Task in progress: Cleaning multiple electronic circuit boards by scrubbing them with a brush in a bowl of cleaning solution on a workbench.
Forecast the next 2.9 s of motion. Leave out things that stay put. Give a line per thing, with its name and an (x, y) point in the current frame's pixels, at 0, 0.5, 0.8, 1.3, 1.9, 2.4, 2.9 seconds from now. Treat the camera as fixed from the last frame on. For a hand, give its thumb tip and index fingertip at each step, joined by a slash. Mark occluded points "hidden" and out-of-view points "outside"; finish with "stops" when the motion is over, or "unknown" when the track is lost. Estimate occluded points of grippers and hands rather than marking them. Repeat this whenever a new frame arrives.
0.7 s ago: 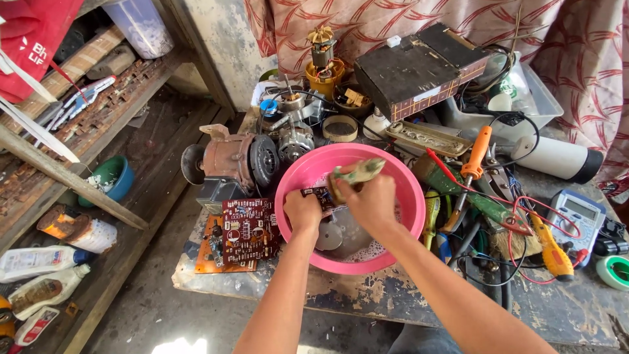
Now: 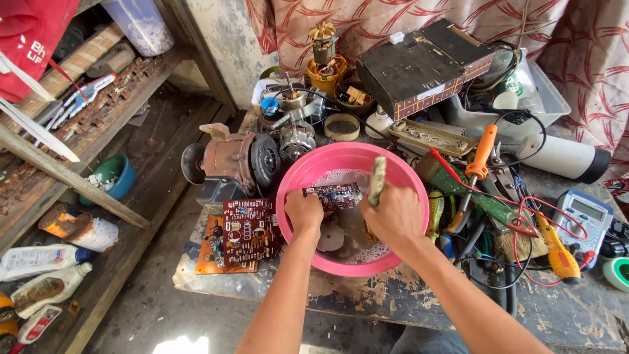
paintbrush with worn green handle: (374, 194) (363, 177) (379, 167) (382, 167) (372, 173) (377, 170) (369, 170)
left hand: (318, 194)/(315, 193) (312, 199)/(315, 195) (312, 196)/(312, 195) (311, 196)/(311, 194) (316, 198)/(316, 196) (313, 199)/(312, 197) (310, 206)/(310, 190)
right hand: (366, 206)/(369, 205) (351, 177)/(361, 173) (363, 176)/(372, 178) (369, 175)/(379, 182) (360, 181)/(362, 175) (375, 186)/(372, 179) (363, 177)/(362, 174)

